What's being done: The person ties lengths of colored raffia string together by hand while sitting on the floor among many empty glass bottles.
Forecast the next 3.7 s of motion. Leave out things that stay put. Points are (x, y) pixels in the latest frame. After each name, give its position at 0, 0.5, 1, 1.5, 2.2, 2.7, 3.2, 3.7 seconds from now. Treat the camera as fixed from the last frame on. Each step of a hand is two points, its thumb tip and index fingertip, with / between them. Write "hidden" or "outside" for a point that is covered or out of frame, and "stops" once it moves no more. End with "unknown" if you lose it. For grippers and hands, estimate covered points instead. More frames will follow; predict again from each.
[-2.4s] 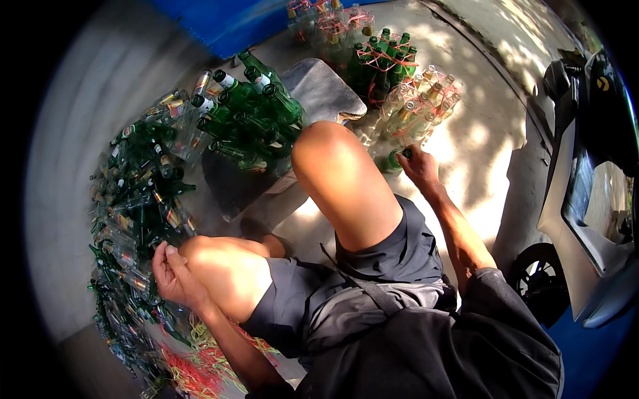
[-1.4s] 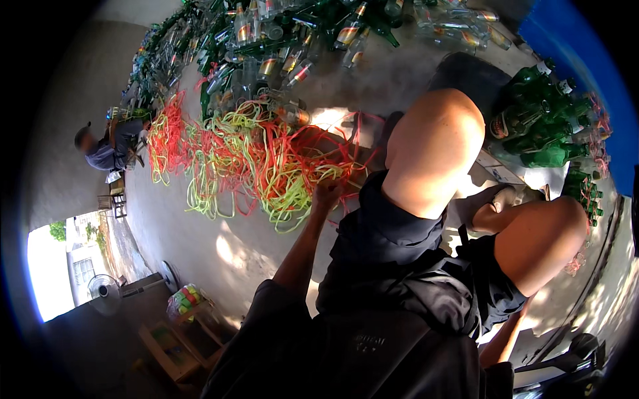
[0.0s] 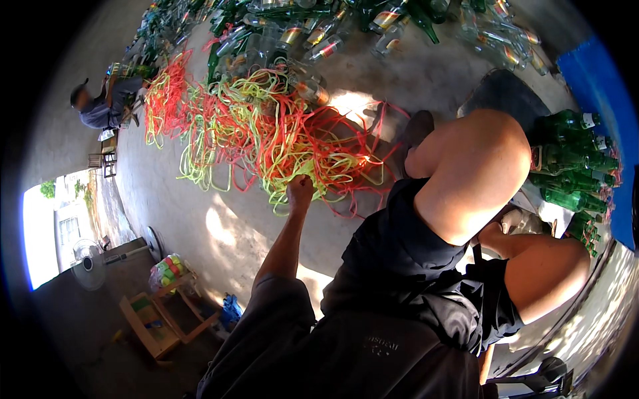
pale green raffia bunch with tangled red strand: hidden hidden hidden hidden hidden (269, 85) (248, 81) (195, 85)
left hand: (307, 180)/(307, 180) (314, 188)/(314, 189) (308, 183)/(308, 183) (288, 131)/(286, 124) (281, 100)/(276, 89) (279, 99)/(278, 96) (242, 85)/(243, 81) (160, 86)/(159, 84)
right hand: (432, 143)/(442, 143) (441, 152)/(449, 154) (395, 163)/(406, 164) (431, 133)/(440, 138) (424, 125)/(434, 135) (424, 119)/(432, 130) (411, 121)/(422, 130) (386, 121)/(398, 126)

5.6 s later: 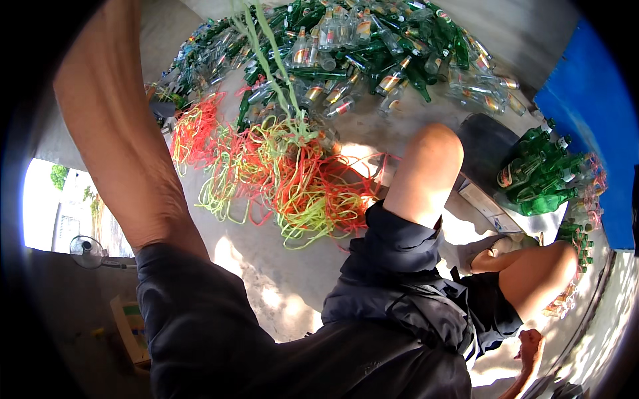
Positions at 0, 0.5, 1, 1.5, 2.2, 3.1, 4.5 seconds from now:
pale green raffia bunch with tangled red strand: hidden hidden (331, 112) (417, 65) (378, 81) (517, 134) (551, 239)
right hand: (525, 334)/(521, 341) (525, 289)/(528, 284) (360, 145)/(387, 105) (381, 51)/(361, 65) outside/(393, 14) unknown

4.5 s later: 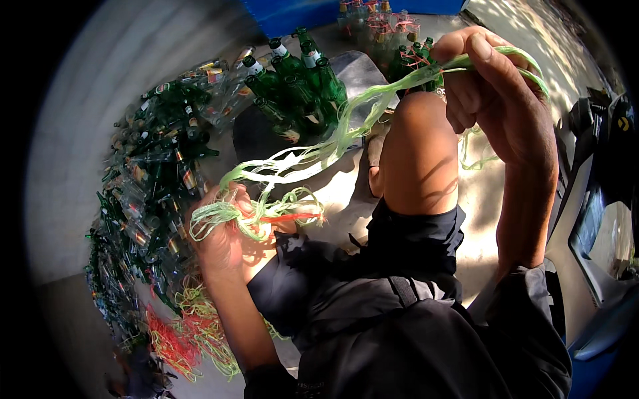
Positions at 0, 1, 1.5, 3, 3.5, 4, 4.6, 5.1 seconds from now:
pale green raffia bunch with tangled red strand: (300, 170) (264, 223) (250, 240) (286, 197) (291, 201) (311, 191) (320, 195) (333, 193)
left hand: (228, 197)/(235, 187) (197, 231)/(205, 220) (187, 242)/(193, 227) (258, 198)/(268, 182) (273, 199)/(283, 189) (292, 207)/(296, 195) (287, 205)/(294, 201) (289, 209)/(286, 196)
right hand: (476, 34)/(433, 47) (253, 213)/(265, 243) (285, 215)/(290, 238) outside/(475, 396) (315, 223)/(327, 195) (318, 187)/(318, 186) (340, 182)/(334, 179) (357, 161)/(350, 165)

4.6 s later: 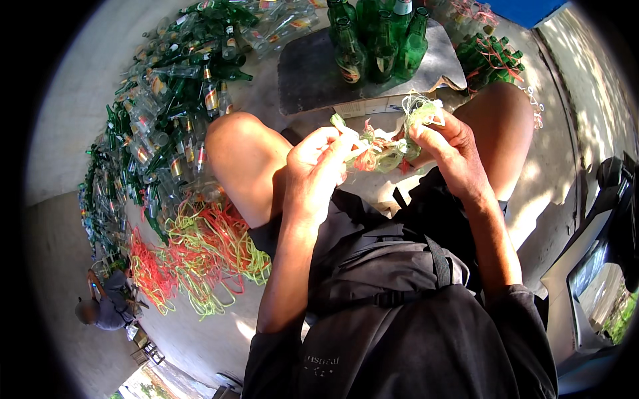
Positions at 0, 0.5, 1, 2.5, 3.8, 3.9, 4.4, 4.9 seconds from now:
pale green raffia bunch with tangled red strand: (389, 140) (403, 142) (421, 145) (370, 160) (378, 168) (380, 170) (404, 179) (410, 184)
left hand: (347, 139)/(355, 137) (348, 144)/(345, 130) (343, 151)/(352, 153) (335, 137)/(346, 135) (348, 146)/(358, 145) (349, 148)/(360, 147) (371, 173)/(389, 158) (391, 185)/(395, 180)
right hand: (415, 132)/(408, 128) (439, 118)/(429, 119) (486, 102)/(467, 99) (383, 160)/(376, 151) (376, 161)/(375, 162) (386, 159)/(387, 165) (410, 155)/(411, 168) (414, 151)/(417, 165)

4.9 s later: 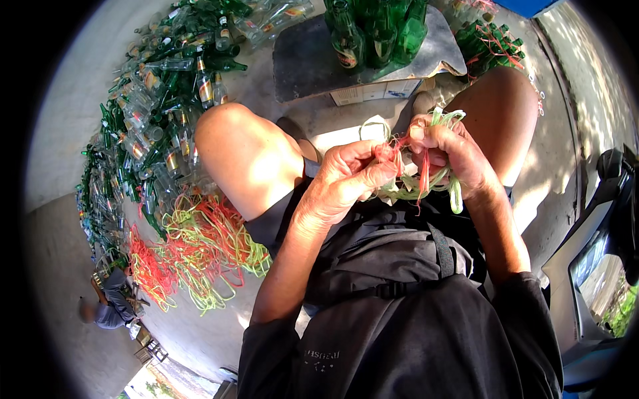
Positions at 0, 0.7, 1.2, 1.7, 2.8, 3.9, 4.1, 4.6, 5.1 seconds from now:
pale green raffia bunch with tangled red strand: (414, 168) (411, 171) (416, 170) (422, 171) (422, 173) (395, 168) (392, 169) (396, 174) (385, 171)
left hand: (394, 168)/(398, 163) (383, 166)/(389, 163) (378, 169)/(382, 166) (357, 181)/(360, 179) (354, 153)/(360, 162) (355, 159)/(365, 167) (357, 166)/(362, 165) (369, 166)/(370, 152) (369, 168)/(369, 155)
right hand: (418, 134)/(421, 148) (422, 136)/(424, 149) (450, 114)/(459, 133) (483, 105)/(487, 129) (482, 173)/(477, 178) (389, 162)/(379, 153) (391, 158)/(393, 163) (399, 179)/(400, 200) (382, 182)/(389, 179)

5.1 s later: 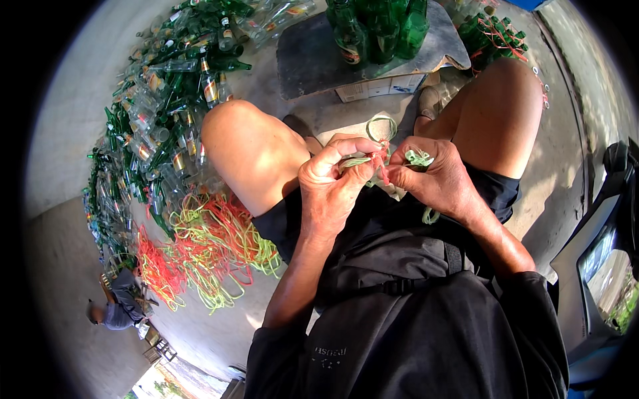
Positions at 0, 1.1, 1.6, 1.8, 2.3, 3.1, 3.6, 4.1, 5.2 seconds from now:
left hand: (376, 162)/(375, 148) (383, 178)/(390, 160) (372, 163)/(385, 160) (378, 166)/(386, 163) (373, 156)/(379, 157) (366, 152)/(370, 155) (378, 165)/(385, 158) (377, 164)/(386, 165) (378, 155)/(382, 146)
right hand: (388, 175)/(395, 173) (405, 151)/(401, 147) (397, 151)/(393, 146) (397, 149)/(390, 140) (400, 167)/(401, 159) (399, 175)/(401, 167) (403, 164)/(404, 161) (402, 147)/(402, 139) (410, 158)/(409, 165)

